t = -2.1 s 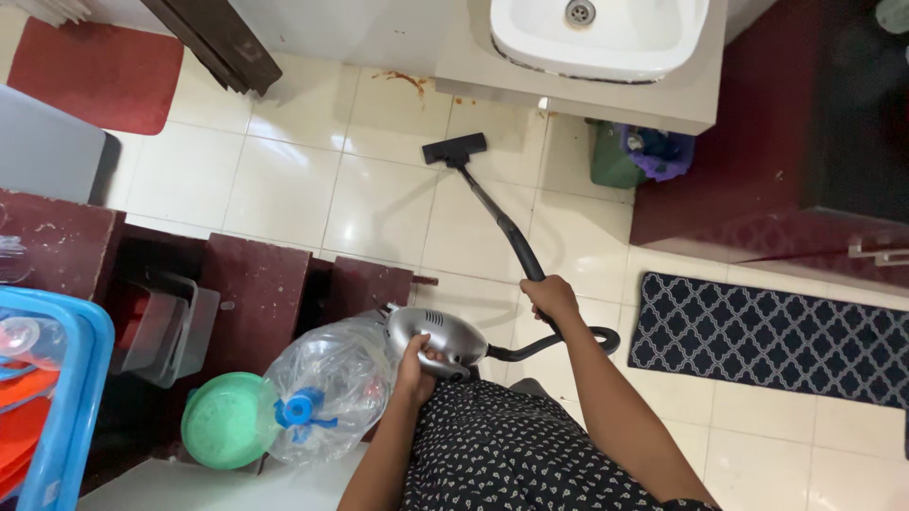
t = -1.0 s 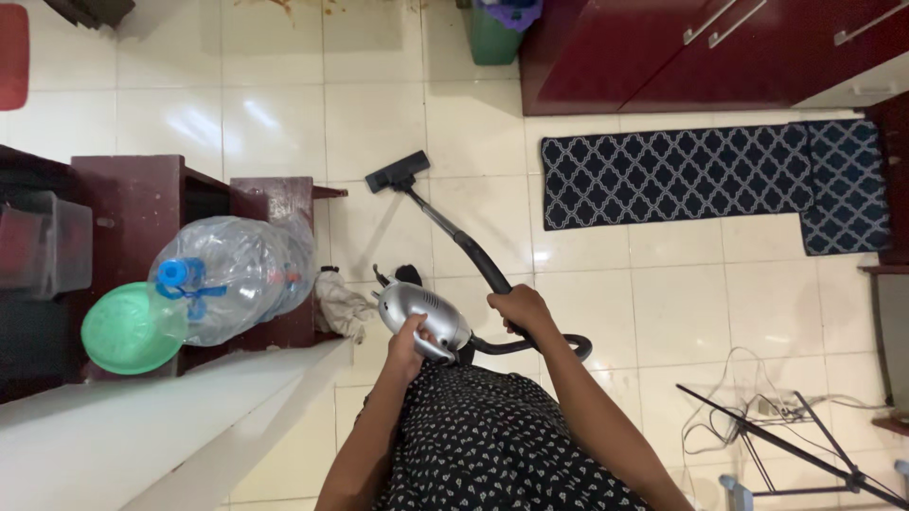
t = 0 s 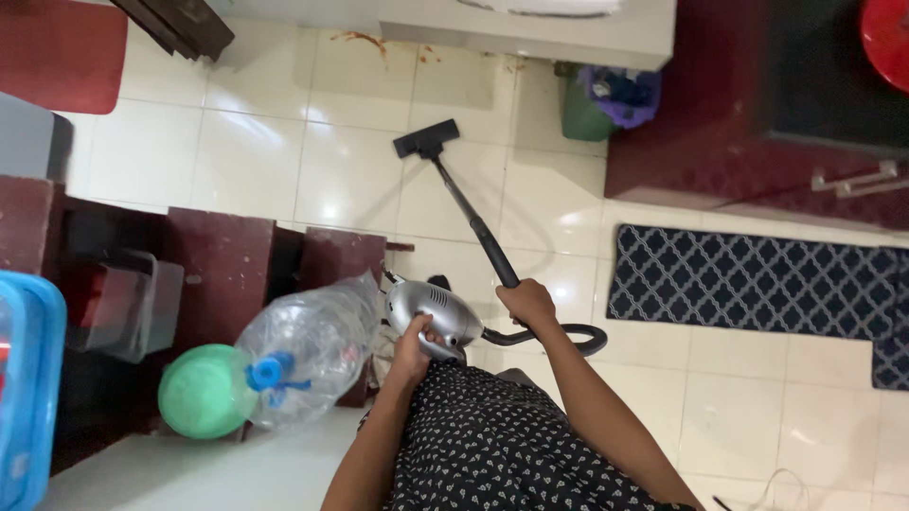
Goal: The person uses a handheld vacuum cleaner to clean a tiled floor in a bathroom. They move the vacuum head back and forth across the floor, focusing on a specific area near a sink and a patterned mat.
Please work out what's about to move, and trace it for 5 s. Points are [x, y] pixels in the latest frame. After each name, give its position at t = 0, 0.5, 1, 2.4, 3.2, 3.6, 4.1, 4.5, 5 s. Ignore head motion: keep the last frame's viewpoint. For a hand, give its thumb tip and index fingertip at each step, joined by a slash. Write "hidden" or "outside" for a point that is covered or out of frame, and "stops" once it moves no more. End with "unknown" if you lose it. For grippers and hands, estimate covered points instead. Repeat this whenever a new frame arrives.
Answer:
silver handheld vacuum cleaner body: [433, 314] [409, 285] [427, 295] [481, 408] [430, 292] [409, 272] [422, 273] [446, 325] [470, 392]
black vacuum wand with floor head and hose: [477, 224] [445, 143] [469, 189] [550, 350] [472, 202] [463, 143] [473, 162] [509, 237] [539, 322]
left hand: [427, 316]/[426, 326] [393, 287]/[395, 298] [415, 295]/[414, 298] [474, 407]/[469, 416] [421, 293]/[419, 304] [399, 272]/[400, 282] [417, 273]/[418, 278] [445, 326]/[443, 330] [469, 390]/[466, 397]
right hand: [502, 291]/[511, 308] [470, 208]/[481, 225] [494, 250]/[505, 270] [573, 426]/[577, 439] [498, 263]/[506, 279] [486, 204]/[494, 218] [499, 226]/[507, 240] [534, 307]/[542, 322] [563, 396]/[570, 411]

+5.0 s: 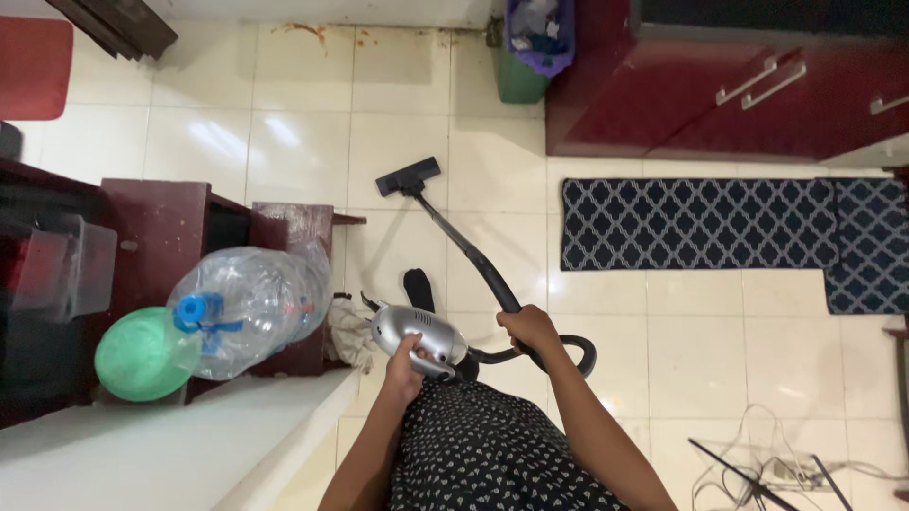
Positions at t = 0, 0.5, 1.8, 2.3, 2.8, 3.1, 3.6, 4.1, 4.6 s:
silver handheld vacuum cleaner body: [419, 336] [417, 326] [349, 230] [366, 243] [401, 305] [413, 341] [398, 330] [369, 263] [359, 240]
black vacuum wand with floor head and hose: [472, 253] [473, 252] [379, 80] [397, 123] [456, 226] [476, 266] [465, 245] [415, 163] [388, 133]
left hand: [417, 335]/[416, 343] [415, 328]/[414, 334] [337, 233]/[341, 243] [358, 245]/[361, 253] [404, 310]/[402, 315] [416, 342]/[415, 348] [394, 332]/[395, 335] [367, 261]/[369, 267] [360, 235]/[362, 243]
right hand: [502, 321]/[511, 336] [505, 321]/[514, 336] [408, 133]/[418, 144] [427, 180]/[437, 193] [485, 293]/[495, 309] [506, 334]/[517, 349] [496, 307]/[505, 323] [447, 223]/[457, 238] [407, 188]/[423, 196]

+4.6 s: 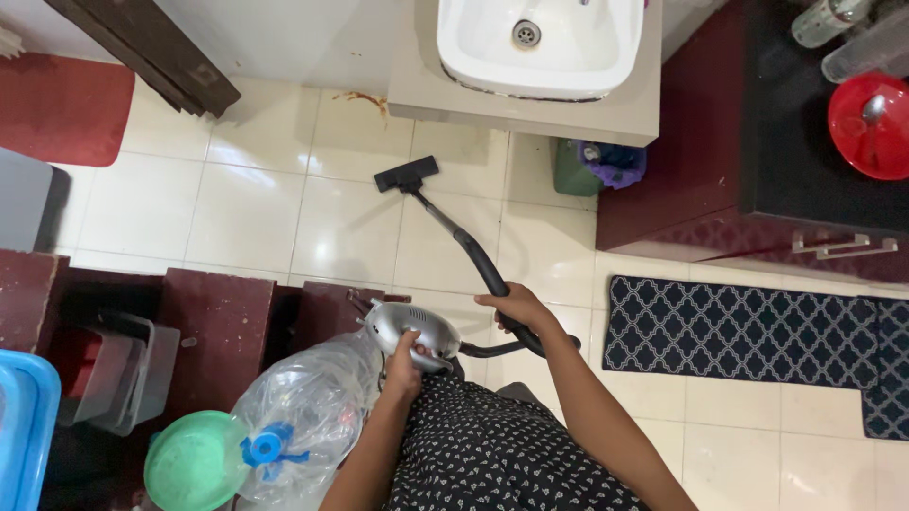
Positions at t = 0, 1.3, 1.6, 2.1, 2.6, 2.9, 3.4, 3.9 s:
silver handheld vacuum cleaner body: [413, 334] outside outside outside outside outside outside [429, 509]
black vacuum wand with floor head and hose: [462, 236] [542, 455] [536, 484] outside outside outside [466, 491] [497, 389]
left hand: [415, 330]/[416, 337] outside outside outside outside outside outside [448, 505]/[444, 508]
right hand: [478, 299]/[491, 304] outside outside outside outside outside outside [506, 462]/[512, 458]

